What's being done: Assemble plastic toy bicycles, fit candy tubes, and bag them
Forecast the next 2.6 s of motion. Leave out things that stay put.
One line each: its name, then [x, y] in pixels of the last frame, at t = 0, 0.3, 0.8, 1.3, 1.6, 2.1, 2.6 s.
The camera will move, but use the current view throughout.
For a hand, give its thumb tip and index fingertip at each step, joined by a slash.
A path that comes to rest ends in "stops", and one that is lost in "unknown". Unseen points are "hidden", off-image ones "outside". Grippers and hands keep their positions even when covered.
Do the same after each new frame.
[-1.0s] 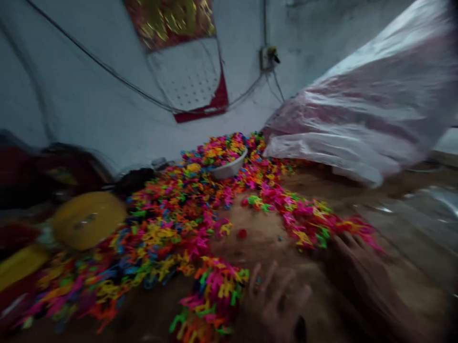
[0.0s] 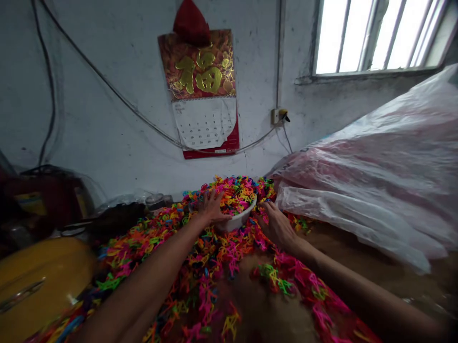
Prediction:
left hand: [231, 216]/[226, 193] [217, 214]/[216, 195] [195, 206]/[196, 196] [169, 241]/[182, 234] [206, 221]/[206, 209] [187, 228]/[196, 217] [195, 208]/[188, 210]
right hand: [258, 215]/[256, 204] [242, 187]/[251, 179] [215, 196]/[211, 194] [216, 242]/[213, 244] [235, 187]/[240, 178] [203, 206]/[205, 199] [212, 202]/[212, 202]

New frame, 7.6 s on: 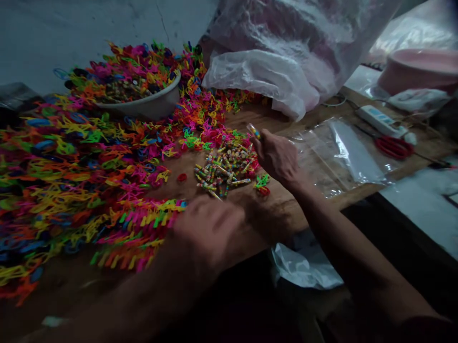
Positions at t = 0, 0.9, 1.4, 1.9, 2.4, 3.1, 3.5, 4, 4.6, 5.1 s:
green toy bicycle: [263, 184] [263, 184] [263, 184] [263, 184] [263, 184] [260, 185] [248, 206] [247, 223] [247, 227] [251, 234]
striped candy tube: [253, 131] [296, 203] [325, 251] [349, 246] [360, 224] [292, 197] [255, 201] [256, 216] [255, 219] [262, 227]
small red plastic wheel: [182, 177] [182, 177] [226, 202] [277, 231] hidden hidden hidden hidden hidden hidden
left hand: [231, 229]/[240, 214] [187, 275]/[198, 259] unknown
right hand: [253, 142]/[257, 146] [234, 220]/[227, 216] [321, 249]/[317, 232] [346, 249]/[342, 239] [355, 232]/[341, 224] [298, 197]/[289, 191] [258, 210]/[256, 203] [262, 219]/[255, 212] [263, 229]/[252, 219] [262, 235]/[254, 225]

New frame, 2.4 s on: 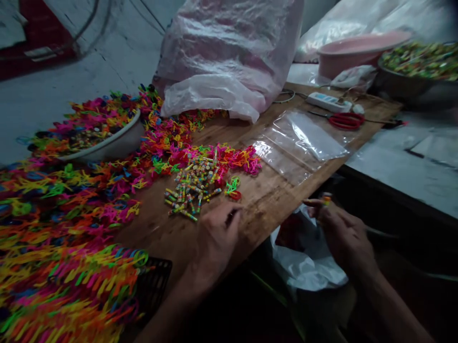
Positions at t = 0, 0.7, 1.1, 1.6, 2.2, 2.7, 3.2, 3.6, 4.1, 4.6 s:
green toy bicycle: [233, 189] [221, 191] [210, 215] [214, 233] [214, 238] [218, 244] [213, 253] [205, 232] [203, 232] [200, 232]
striped candy tube: [326, 201] [248, 193] [220, 208] [225, 224] [224, 226] [232, 233] [228, 236] [224, 238] stops
striped candy tube: [230, 218] [230, 218] [230, 218] [230, 218] [230, 218] [230, 218] [230, 218] [230, 214] [272, 202] [272, 183]
left hand: [240, 213]/[246, 210] [220, 196]/[219, 188] [202, 214]/[211, 207] [211, 231]/[216, 225] [214, 232]/[219, 230] [222, 236]/[225, 236] [215, 241]/[219, 243] [204, 233]/[201, 227] [248, 165]/[253, 160] [220, 179]/[225, 175]
right hand: [320, 211]/[309, 207] [247, 191]/[241, 188] [219, 217]/[218, 209] [227, 225]/[220, 219] [230, 235]/[215, 228] [231, 242]/[219, 233] [231, 254]/[215, 247] [228, 216]/[227, 215] [260, 196]/[258, 191] [262, 184]/[258, 178]

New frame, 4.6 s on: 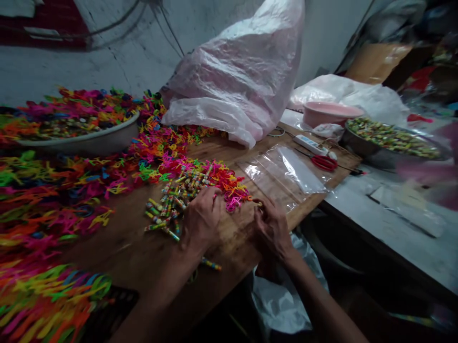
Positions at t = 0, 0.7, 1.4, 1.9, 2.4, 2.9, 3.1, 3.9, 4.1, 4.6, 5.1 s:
pink toy bicycle: [235, 201] [235, 201] [238, 207] [220, 222] [224, 243] [208, 246] [211, 246] [219, 260] [220, 260] [220, 277] [167, 296]
striped candy tube: [259, 208] [258, 206] [298, 263] [247, 224] [256, 234] [238, 236] [229, 238] [230, 247] [231, 247] [216, 265] [200, 282]
left hand: [218, 197]/[223, 194] [219, 217]/[218, 218] [245, 212]/[241, 204] [231, 224]/[232, 221] [234, 241]/[229, 240] [214, 240]/[215, 246] [217, 240]/[218, 239] [226, 252]/[226, 246] [226, 251]/[225, 249] [228, 266]/[224, 273] [175, 286]/[176, 288]
right hand: [257, 208]/[253, 201] [254, 206]/[252, 205] [296, 262]/[299, 270] [252, 227]/[244, 224] [240, 243]/[244, 251] [241, 242]/[231, 235] [231, 244]/[227, 237] [233, 258]/[227, 250] [235, 257]/[229, 251] [235, 287]/[223, 281] [225, 251]/[221, 250]

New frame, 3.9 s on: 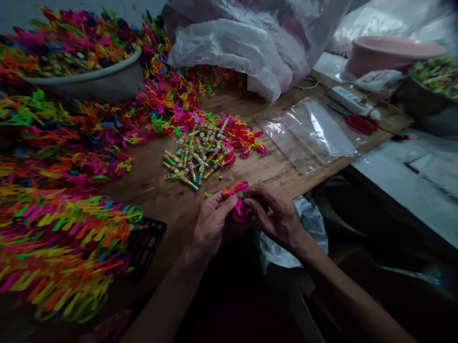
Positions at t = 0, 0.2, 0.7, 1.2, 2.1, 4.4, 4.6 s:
pink toy bicycle: [239, 200] [240, 200] [238, 214] [190, 225] [197, 211] stops
striped candy tube: [245, 195] [246, 196] [230, 209] [216, 222] [211, 229] stops
striped candy tube: hidden hidden hidden hidden hidden [259, 155] [262, 165]
left hand: [243, 197]/[242, 193] [243, 197]/[241, 195] [245, 209]/[240, 215] [195, 220]/[196, 222] [177, 183]/[183, 171] unknown
right hand: [250, 203]/[245, 195] [252, 202]/[246, 196] [250, 226]/[240, 219] [241, 198]/[236, 197] [201, 162]/[202, 162] [244, 153]/[241, 158] [250, 161]/[246, 163]

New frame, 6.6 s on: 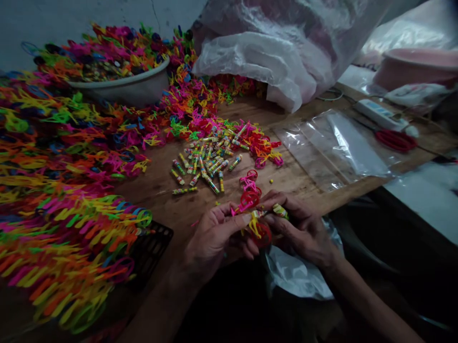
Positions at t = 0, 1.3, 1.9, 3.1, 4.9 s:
pink toy bicycle with red wheels: [249, 186] [252, 179] [226, 200] [244, 210] [211, 207]
striped candy tube: [262, 213] [240, 221] stops
striped candy tube: [281, 211] [265, 184] [249, 197] [263, 208] [231, 208]
left hand: [255, 216]/[257, 218] [247, 191]/[247, 190] [229, 200]/[229, 207] [251, 205]/[247, 212] [227, 124]/[229, 127]
right hand: [269, 216]/[264, 211] [255, 186]/[261, 194] [252, 200]/[246, 194] [263, 213]/[254, 207] unknown

